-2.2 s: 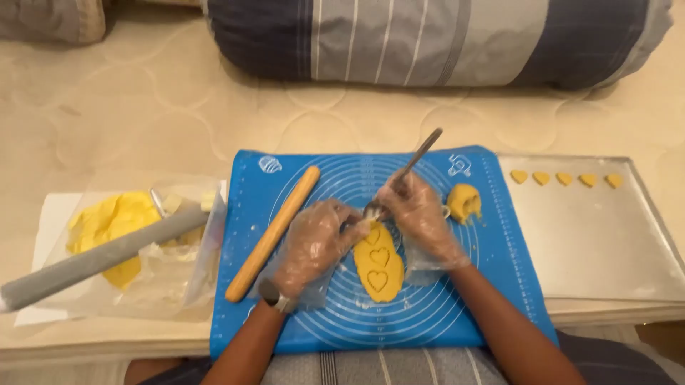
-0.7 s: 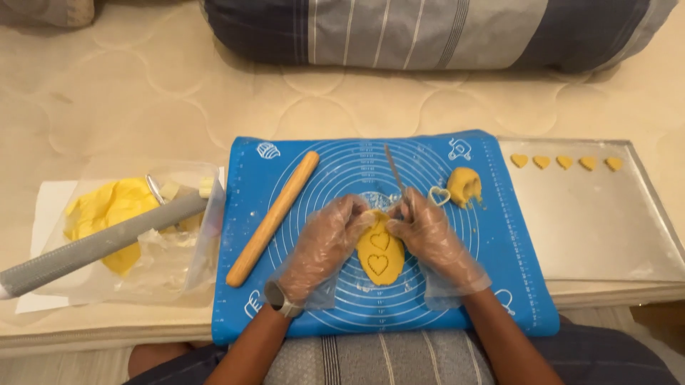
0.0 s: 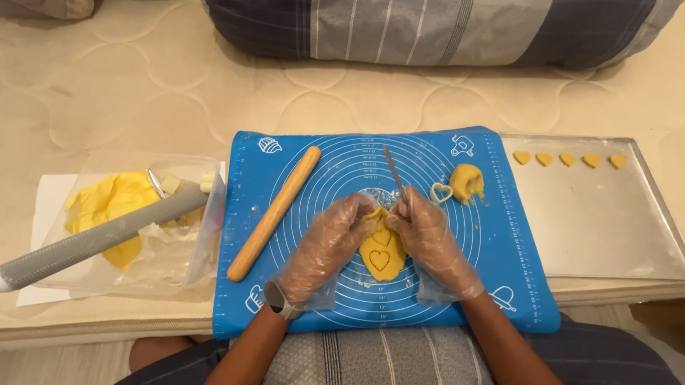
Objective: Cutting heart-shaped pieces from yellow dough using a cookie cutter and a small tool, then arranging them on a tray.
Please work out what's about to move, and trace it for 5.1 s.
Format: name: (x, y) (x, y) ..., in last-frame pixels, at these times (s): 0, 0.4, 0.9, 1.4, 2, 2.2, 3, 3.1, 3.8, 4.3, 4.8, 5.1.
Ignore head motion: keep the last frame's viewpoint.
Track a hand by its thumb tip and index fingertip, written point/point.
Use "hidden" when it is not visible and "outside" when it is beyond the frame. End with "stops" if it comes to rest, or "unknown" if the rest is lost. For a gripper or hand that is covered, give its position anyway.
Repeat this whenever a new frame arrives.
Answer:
long metal spoon: (400, 187) (414, 181) (435, 195) (470, 195) (507, 190) (483, 192) (402, 244) (407, 238) (431, 216) (415, 230) (437, 221) (448, 221)
flattened yellow dough piece with heart cutouts: (382, 246) (381, 245) (386, 245) (407, 241) (452, 226) (449, 232) (418, 240) (419, 240) (414, 237) (408, 244) (422, 231) (430, 235)
left hand: (371, 228)/(376, 209) (376, 227)/(379, 209) (386, 239)/(386, 220) (412, 250)/(409, 222) (456, 230)/(456, 212) (451, 220)/(444, 249) (320, 175)/(321, 160) (322, 173)/(323, 160) (325, 175)/(327, 162) stops
right hand: (392, 220)/(396, 219) (396, 216)/(408, 215) (403, 230)/(418, 227) (421, 238)/(441, 232) (466, 223)/(485, 225) (462, 218)/(473, 225) (388, 271)/(401, 262) (399, 272)/(403, 260) (424, 250)/(425, 241) (405, 259)/(418, 243) (413, 246)/(421, 232) (441, 250)/(447, 236)

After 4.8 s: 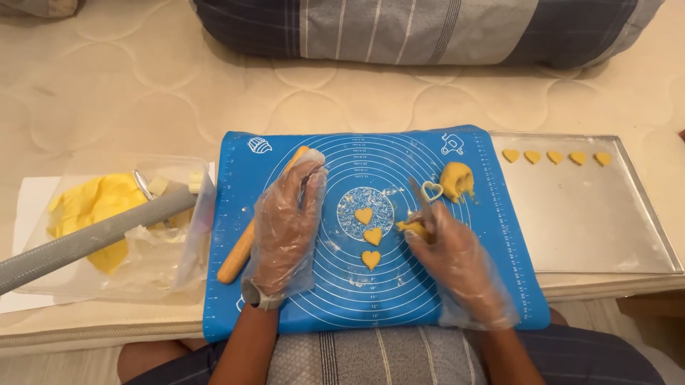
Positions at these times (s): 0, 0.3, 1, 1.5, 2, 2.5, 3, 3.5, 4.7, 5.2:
long metal spoon: (428, 218) (439, 218) (424, 235) (447, 222) (443, 283) (522, 242) (519, 235) (517, 233) (516, 234) (497, 217)
flattened yellow dough piece with heart cutouts: (414, 228) (422, 232) (417, 229) (443, 218) (404, 255) (296, 208) (294, 212) hidden hidden hidden
left hand: (319, 175)/(319, 163) (318, 175)/(320, 163) (317, 180)/(318, 163) (322, 180)/(324, 165) (394, 233)/(430, 230) (310, 182)/(318, 173) (267, 176)/(310, 203) (300, 177)/(306, 228) (304, 236)/(310, 227) (326, 217)/(325, 195)
right hand: (405, 243)/(413, 229) (433, 247)/(439, 233) (405, 240)/(428, 223) (434, 225)/(438, 215) (409, 289)/(407, 242) (516, 216)/(484, 227) (508, 214)/(480, 224) (505, 213)/(474, 223) (503, 215)/(472, 222) (466, 208)/(452, 237)

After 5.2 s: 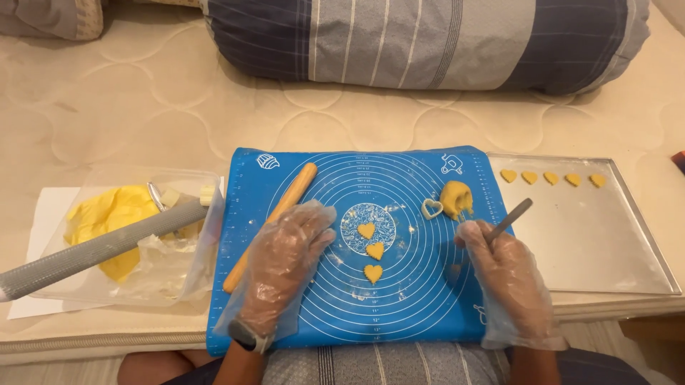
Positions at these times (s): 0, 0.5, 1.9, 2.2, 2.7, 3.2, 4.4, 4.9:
long metal spoon: (496, 232) (492, 232) (426, 188) (423, 192) (419, 193) (429, 191) (581, 186) (554, 187)
yellow dough heart: (366, 230) (366, 230) (366, 230) (366, 230) (366, 229) (371, 220) (520, 197) (520, 198)
left hand: (330, 229)/(330, 208) (305, 205)/(302, 179) (313, 211)/(305, 198) stops
right hand: (465, 222)/(452, 251) (481, 213)/(455, 235) (398, 192)/(400, 193) (395, 196)/(395, 196) (390, 201)/(391, 201) (400, 194)/(401, 194) (554, 182)/(558, 186) (544, 182)/(546, 189)

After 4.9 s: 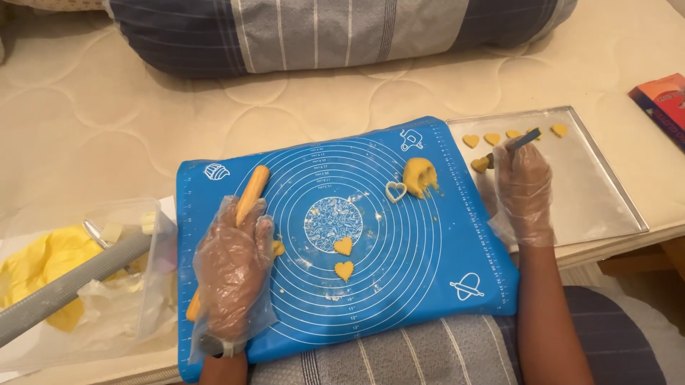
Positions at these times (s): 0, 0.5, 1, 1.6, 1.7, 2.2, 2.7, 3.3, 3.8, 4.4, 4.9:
long metal spoon: (513, 148) (519, 147) (525, 145) (411, 201) (402, 207) (401, 211) (400, 209) (399, 211) (396, 210) (453, 189) (589, 153)
yellow dough heart: (342, 246) (342, 246) (342, 246) (342, 246) (342, 246) (342, 246) (342, 246) (342, 246) (339, 244) (384, 212) (519, 153)
right hand: (502, 144)/(505, 151) (508, 144)/(510, 152) (517, 141)/(515, 149) (382, 201)/(379, 206) (373, 208)/(374, 213) (382, 212)/(379, 212) (378, 210)/(376, 211) (375, 214)/(372, 216) (373, 210)/(370, 213) (435, 182)/(425, 190) (581, 145)/(566, 149)

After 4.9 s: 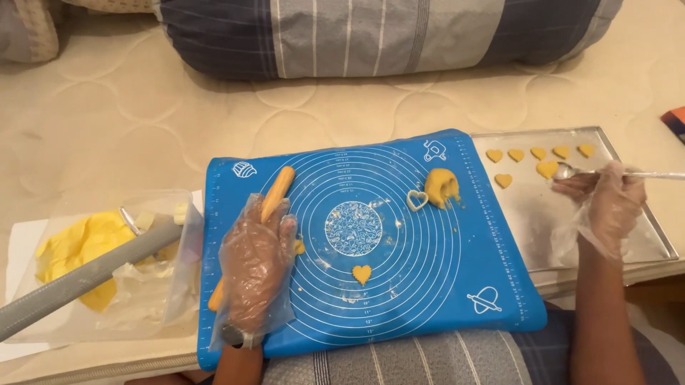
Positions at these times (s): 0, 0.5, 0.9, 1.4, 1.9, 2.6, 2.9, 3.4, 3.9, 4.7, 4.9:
long metal spoon: (621, 173) (615, 172) (611, 157) (569, 156) (631, 177) (607, 183) (618, 190) (478, 209) (445, 224) stops
yellow dough heart: (547, 169) (532, 179) (533, 173) (534, 176) stops
right hand: (613, 164)/(597, 168) (597, 164)/(590, 168) (589, 149)/(586, 155) (564, 156)/(570, 151) (617, 166)/(608, 169) (593, 179)/(590, 180) (626, 189)/(583, 193) (424, 222)/(449, 201) (394, 239)/(400, 238) stops

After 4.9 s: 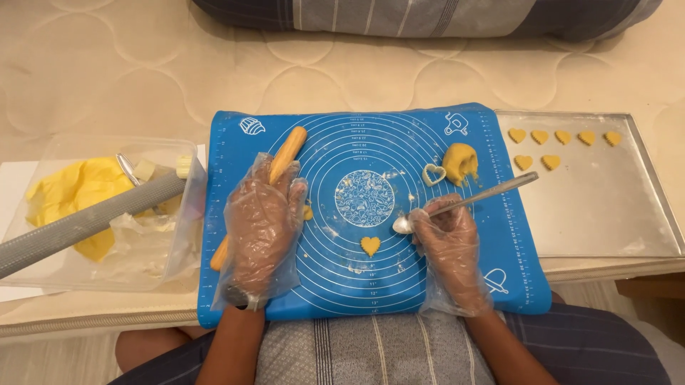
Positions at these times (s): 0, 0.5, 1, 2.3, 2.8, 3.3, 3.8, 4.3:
long metal spoon: (467, 201) (462, 207) (451, 219) (441, 219) (450, 214) (476, 209) (453, 207) (450, 206)
left hand: (304, 182)/(296, 165) (304, 182)/(295, 167) (307, 183)/(296, 166) (306, 184)/(295, 167) (304, 183)/(293, 167) (304, 185)/(295, 168) (303, 182)/(295, 159) (377, 252)/(365, 205)
right hand: (411, 211)/(420, 211) (406, 218)/(408, 218) (395, 234)/(395, 233) (382, 235)/(383, 233) (396, 227)/(396, 226) (415, 219)/(414, 219) (399, 227)/(396, 225) (392, 221)/(393, 221)

